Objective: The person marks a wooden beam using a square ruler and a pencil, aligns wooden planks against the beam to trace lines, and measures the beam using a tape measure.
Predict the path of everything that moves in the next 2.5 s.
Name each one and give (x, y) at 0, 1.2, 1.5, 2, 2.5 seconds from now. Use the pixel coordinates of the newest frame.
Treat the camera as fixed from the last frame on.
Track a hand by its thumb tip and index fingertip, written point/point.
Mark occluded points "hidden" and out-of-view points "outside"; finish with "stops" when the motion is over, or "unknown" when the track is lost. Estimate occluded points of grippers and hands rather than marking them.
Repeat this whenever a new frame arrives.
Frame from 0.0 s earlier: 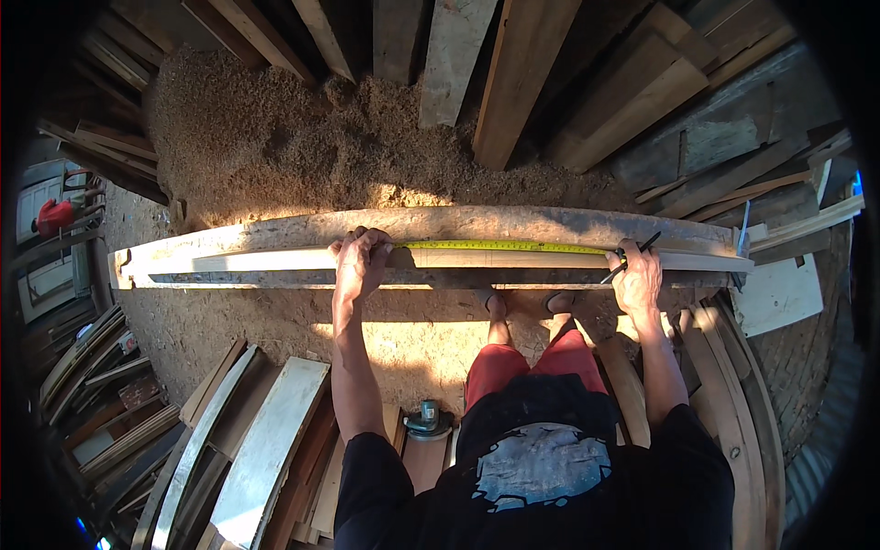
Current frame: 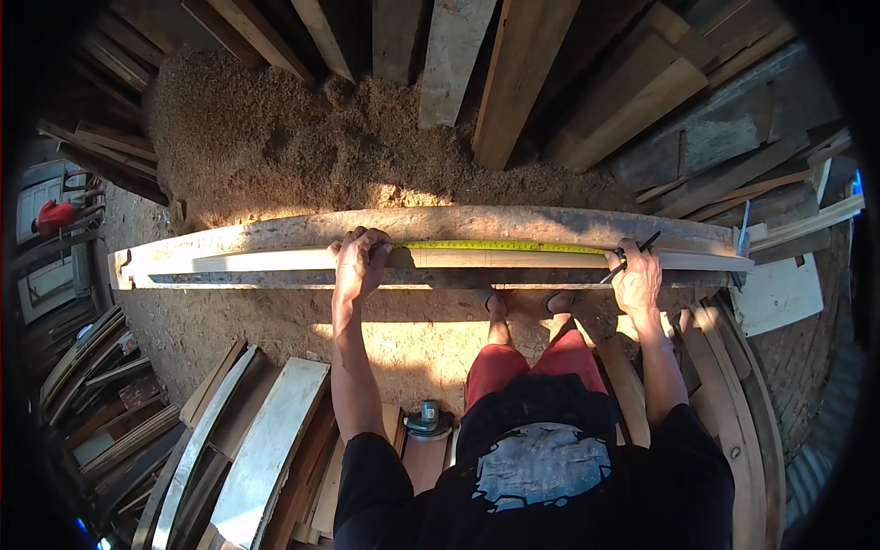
yellow tape measure: (615, 257) (727, 304) (728, 278) stops
dark pencil: (631, 257) (710, 295) (698, 285) (727, 269) hidden
blue-handled square ruler: (737, 279) (737, 279) (737, 279) (738, 263) (744, 296)
left hand: (388, 247)/(387, 243) (528, 261)/(533, 240) (520, 264)/(525, 241) (512, 264)/(517, 246) (538, 258)/(542, 249)
right hand: (613, 256)/(624, 244) (712, 280)/(701, 292) (704, 275)/(699, 279) (719, 280)/(725, 266) (734, 296)/(737, 301)

